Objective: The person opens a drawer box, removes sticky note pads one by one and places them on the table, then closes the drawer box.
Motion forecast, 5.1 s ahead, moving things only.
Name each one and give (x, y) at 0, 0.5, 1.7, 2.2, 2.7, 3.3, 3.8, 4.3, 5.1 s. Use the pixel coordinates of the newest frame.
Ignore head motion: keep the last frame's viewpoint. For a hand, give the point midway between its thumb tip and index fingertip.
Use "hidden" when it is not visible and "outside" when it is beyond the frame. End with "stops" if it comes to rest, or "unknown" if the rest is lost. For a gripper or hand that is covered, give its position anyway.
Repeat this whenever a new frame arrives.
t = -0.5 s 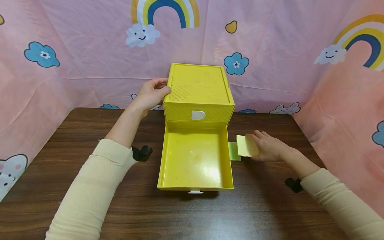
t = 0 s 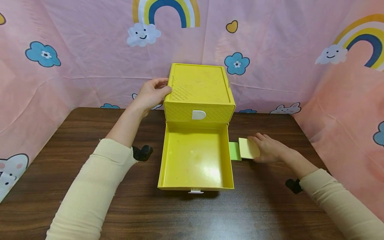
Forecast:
right hand: (245, 148) (245, 150) (245, 151) (244, 152) (243, 152) (243, 151) (243, 149) (242, 144) (245, 135)

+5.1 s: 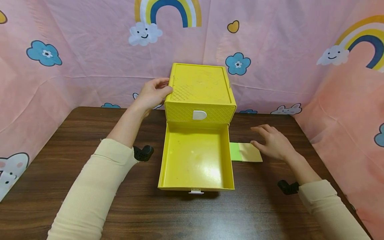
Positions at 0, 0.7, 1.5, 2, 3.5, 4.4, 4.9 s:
right hand: (245, 136) (241, 138) (234, 144) (225, 151) (197, 188) (192, 196) (191, 194)

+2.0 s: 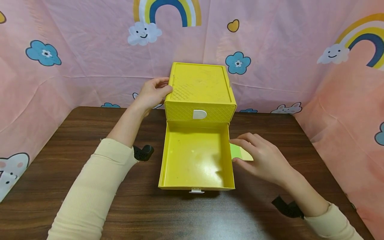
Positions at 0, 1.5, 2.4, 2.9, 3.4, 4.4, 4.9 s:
right hand: (225, 151) (197, 188) (192, 196) (191, 193) (192, 192) (192, 189) (194, 183)

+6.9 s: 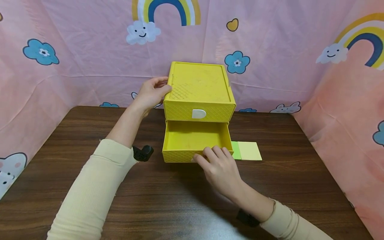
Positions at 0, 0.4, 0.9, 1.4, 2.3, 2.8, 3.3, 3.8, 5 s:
yellow drawer with white handle: (197, 142) (197, 140) (198, 137) (196, 135) (197, 132) (197, 130) stops
right hand: (191, 156) (190, 151) (189, 146) (193, 138) (195, 131) (195, 129) (195, 127) (195, 126) (194, 134)

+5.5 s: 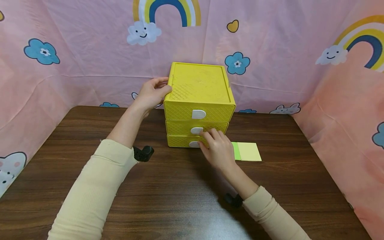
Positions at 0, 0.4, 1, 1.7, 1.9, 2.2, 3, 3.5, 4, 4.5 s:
yellow drawer with white handle: (194, 142) (194, 142) (195, 142) (195, 142) (195, 143) (195, 143) (194, 145) (195, 147) (194, 149) (194, 150)
right hand: (194, 139) (193, 142) (189, 144) (189, 145) (190, 144) (190, 144) (190, 146) (190, 149) (189, 154) (189, 158)

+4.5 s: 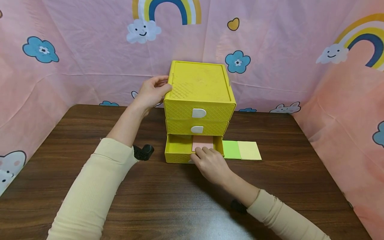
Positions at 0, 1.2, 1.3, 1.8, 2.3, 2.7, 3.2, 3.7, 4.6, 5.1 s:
yellow drawer with white handle: (194, 149) (194, 154) (194, 155) (194, 157) (194, 160) (193, 162) (193, 164) (193, 166) stops
right hand: (189, 157) (190, 168) (190, 169) (189, 175) (190, 180) (190, 184) (191, 189) (191, 193) (189, 196) (188, 199)

